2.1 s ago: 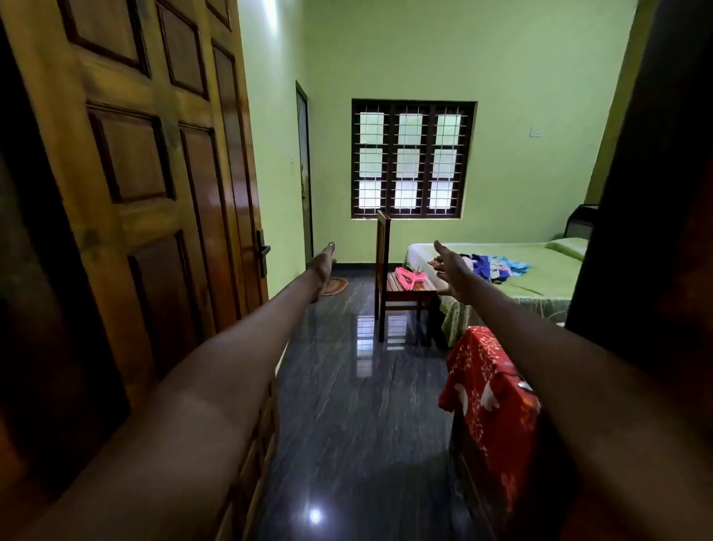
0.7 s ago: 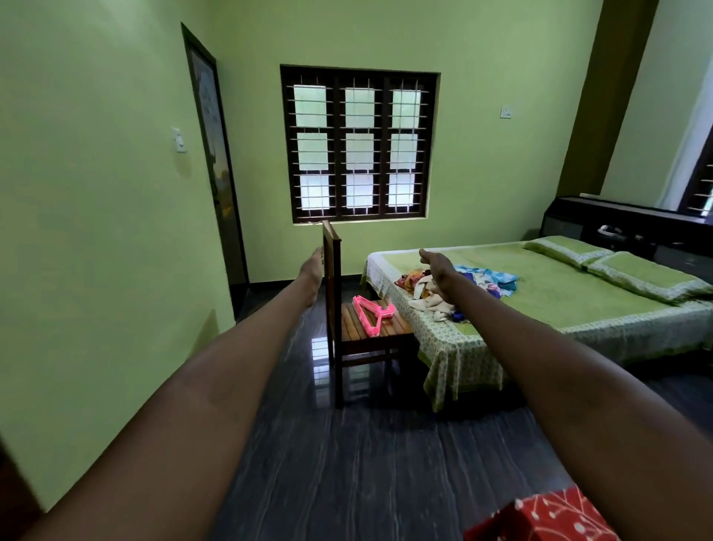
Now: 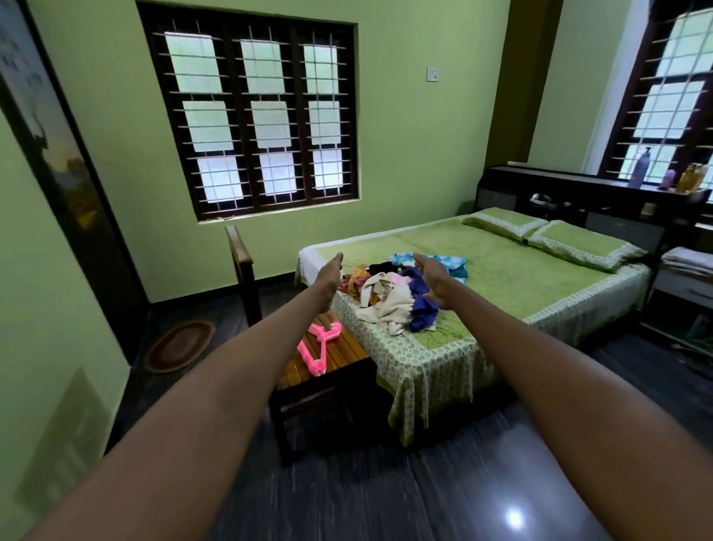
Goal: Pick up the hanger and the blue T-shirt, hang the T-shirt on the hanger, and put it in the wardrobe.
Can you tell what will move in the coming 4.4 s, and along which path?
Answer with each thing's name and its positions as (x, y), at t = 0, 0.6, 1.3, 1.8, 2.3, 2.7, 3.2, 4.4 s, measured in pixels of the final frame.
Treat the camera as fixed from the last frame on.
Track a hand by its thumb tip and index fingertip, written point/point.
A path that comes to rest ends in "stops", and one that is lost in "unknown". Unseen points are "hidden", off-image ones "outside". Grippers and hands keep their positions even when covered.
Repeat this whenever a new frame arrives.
pink plastic hanger: (319, 345) (319, 345) (319, 345) (319, 345) (319, 345) (319, 345) (319, 345) (325, 320)
left hand: (338, 252)/(338, 261) (376, 232)/(376, 239) (393, 221)/(390, 228) (409, 238)/(408, 245) (394, 256)/(392, 263) (366, 284)/(371, 281) (327, 322)/(325, 326) (326, 327)/(320, 335)
right hand: (411, 254)/(414, 264) (423, 229)/(425, 238) (426, 221)/(427, 230) (432, 238)/(431, 242) (410, 260)/(409, 268) (378, 279)/(382, 279) (341, 311)/(341, 314) (335, 323)/(334, 321)

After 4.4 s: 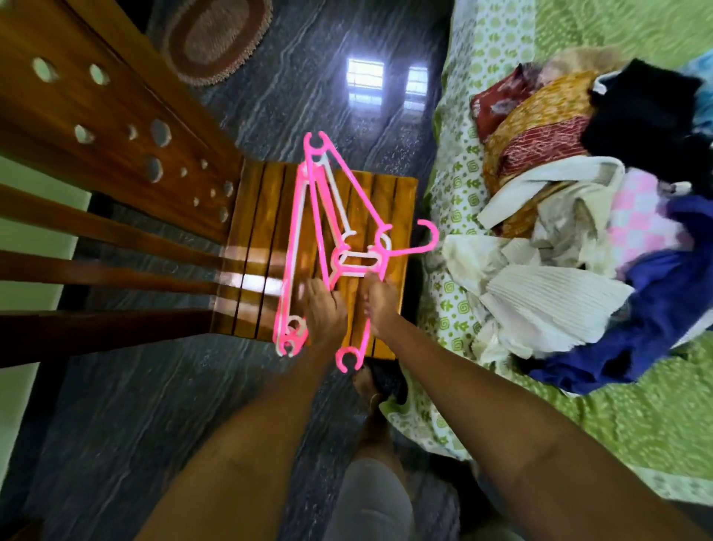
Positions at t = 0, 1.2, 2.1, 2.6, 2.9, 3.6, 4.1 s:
pink plastic hanger: (354, 248) outside outside outside outside outside outside
blue Cambridge T-shirt: (652, 307) (662, 293) outside outside outside outside outside
left hand: (329, 292)/(318, 288) (668, 315)/(639, 299) outside outside outside outside outside
right hand: (365, 277)/(360, 280) outside outside outside outside outside outside

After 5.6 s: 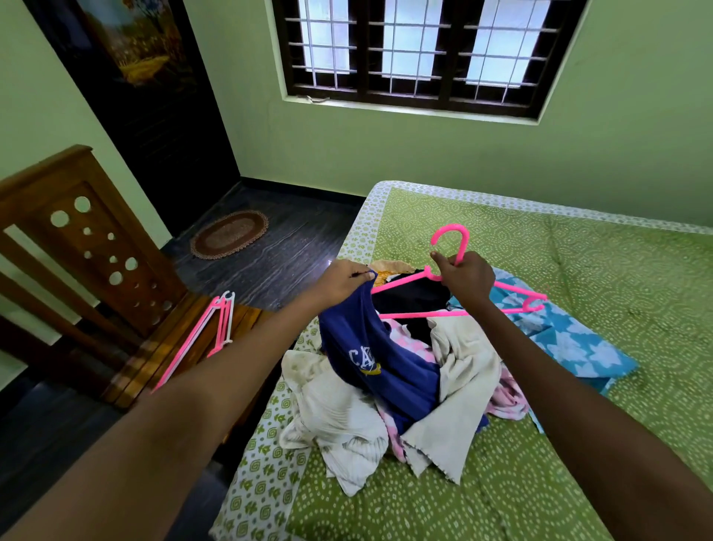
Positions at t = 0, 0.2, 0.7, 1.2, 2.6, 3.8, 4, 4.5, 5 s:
pink plastic hanger: (443, 292) (436, 289) (384, 254) (378, 247) (467, 263) (435, 275) (434, 281) (437, 288) (427, 310)
blue Cambridge T-shirt: (377, 359) (377, 362) (367, 370) (361, 360) (372, 342) (364, 339) (365, 344) (370, 353) (371, 358)
left hand: (369, 273)/(364, 283) (368, 277)/(364, 294) (343, 273)/(338, 302) (334, 258)/(326, 295) (375, 242)/(383, 242) (355, 206)/(363, 206) (352, 235)/(336, 224) (343, 243)/(340, 240) (325, 242)/(330, 250)
right hand: (435, 250)/(447, 275) (427, 243)/(439, 270) (390, 340)/(387, 329) (395, 332)/(391, 337) (462, 216)/(458, 229) (467, 242)/(452, 251) (471, 248)/(456, 257) (481, 249)/(460, 262) (433, 294)/(434, 298)

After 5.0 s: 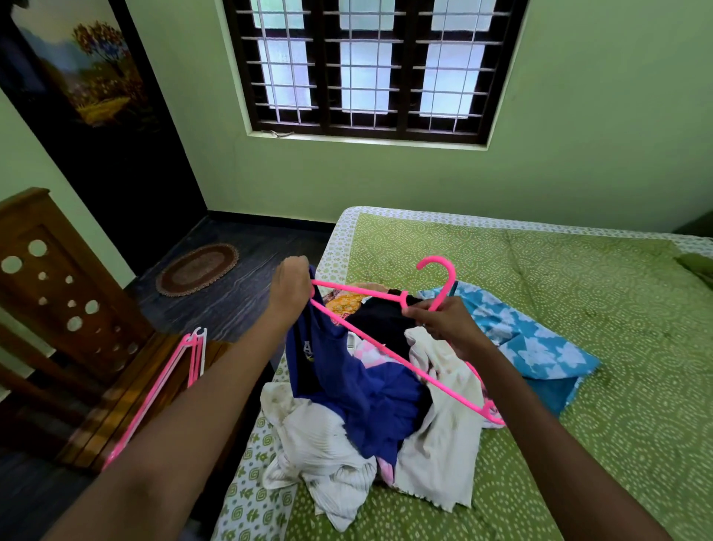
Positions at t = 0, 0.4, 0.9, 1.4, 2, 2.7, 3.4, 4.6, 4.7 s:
pink plastic hanger: (401, 326) (405, 324) (377, 327) (386, 321) (359, 281) (319, 302) (345, 308) (358, 282) (367, 279)
blue Cambridge T-shirt: (351, 379) (355, 378) (350, 373) (346, 365) (328, 358) (349, 370) (355, 371) (360, 362) (364, 360)
left hand: (298, 268)/(303, 276) (314, 279)/(304, 289) (353, 277)/(347, 295) (357, 294)/(359, 286) (331, 262)/(318, 278) (298, 283)/(263, 306) (327, 289)/(290, 309) (339, 263)/(307, 278) (334, 277)/(328, 270)
right hand: (405, 310)/(407, 314) (412, 307)/(413, 309) (372, 308)/(375, 314) (384, 295)/(386, 301) (360, 343)/(374, 351) (439, 318)/(435, 314) (430, 299)/(425, 304) (432, 290)/(432, 285) (441, 284)/(440, 283)

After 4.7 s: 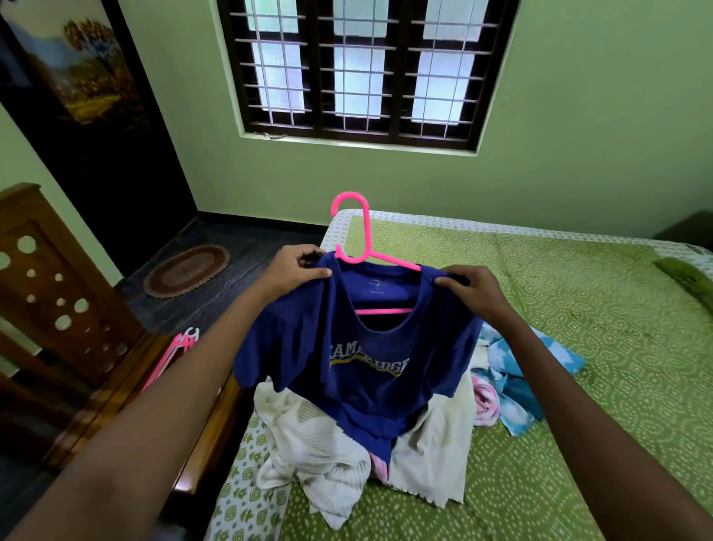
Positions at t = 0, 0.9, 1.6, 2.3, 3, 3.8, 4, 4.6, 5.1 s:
pink plastic hanger: (365, 276) (411, 197) (455, 170) (436, 132) (403, 139) (412, 140) (425, 156) (485, 168) (667, 299)
blue Cambridge T-shirt: (362, 355) (387, 316) (402, 287) (400, 276) (393, 283) (395, 282) (402, 291) (438, 306) (532, 439)
left hand: (333, 274)/(327, 267) (320, 202)/(320, 191) (296, 140)/(307, 143) (367, 128)/(358, 125) (345, 142)/(346, 131) (351, 141)/(348, 122) (364, 155)/(362, 138) (393, 167)/(392, 155) (514, 259)/(517, 242)
right hand: (437, 281)/(435, 280) (482, 221)/(480, 224) (535, 199)/(537, 185) (526, 155)/(525, 146) (552, 158)/(552, 165) (558, 202)/(573, 182) (498, 187)/(499, 173) (571, 199)/(569, 191) outside

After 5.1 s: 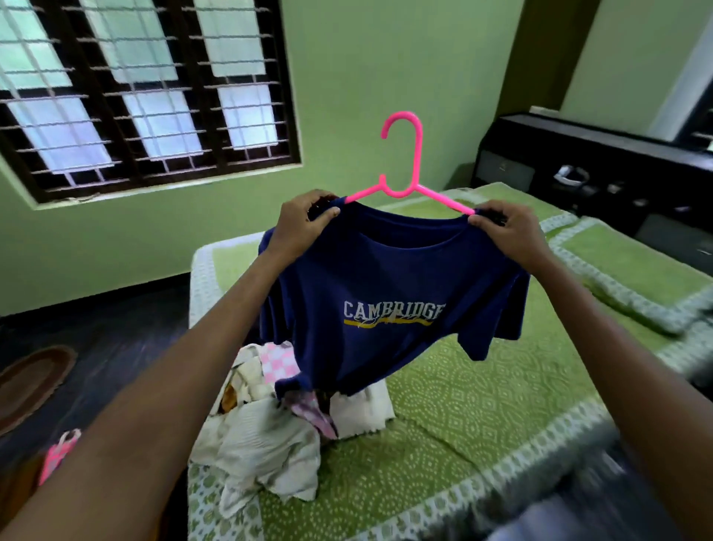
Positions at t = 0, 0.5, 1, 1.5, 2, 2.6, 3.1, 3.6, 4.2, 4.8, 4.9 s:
pink plastic hanger: (405, 201) (672, 234) outside outside outside outside hidden hidden hidden outside outside
blue Cambridge T-shirt: (384, 307) (591, 392) outside outside outside outside outside outside outside outside outside
left hand: (331, 208)/(330, 198) (555, 227)/(554, 215) outside outside outside outside unknown
right hand: (468, 215)/(468, 211) outside outside outside unknown

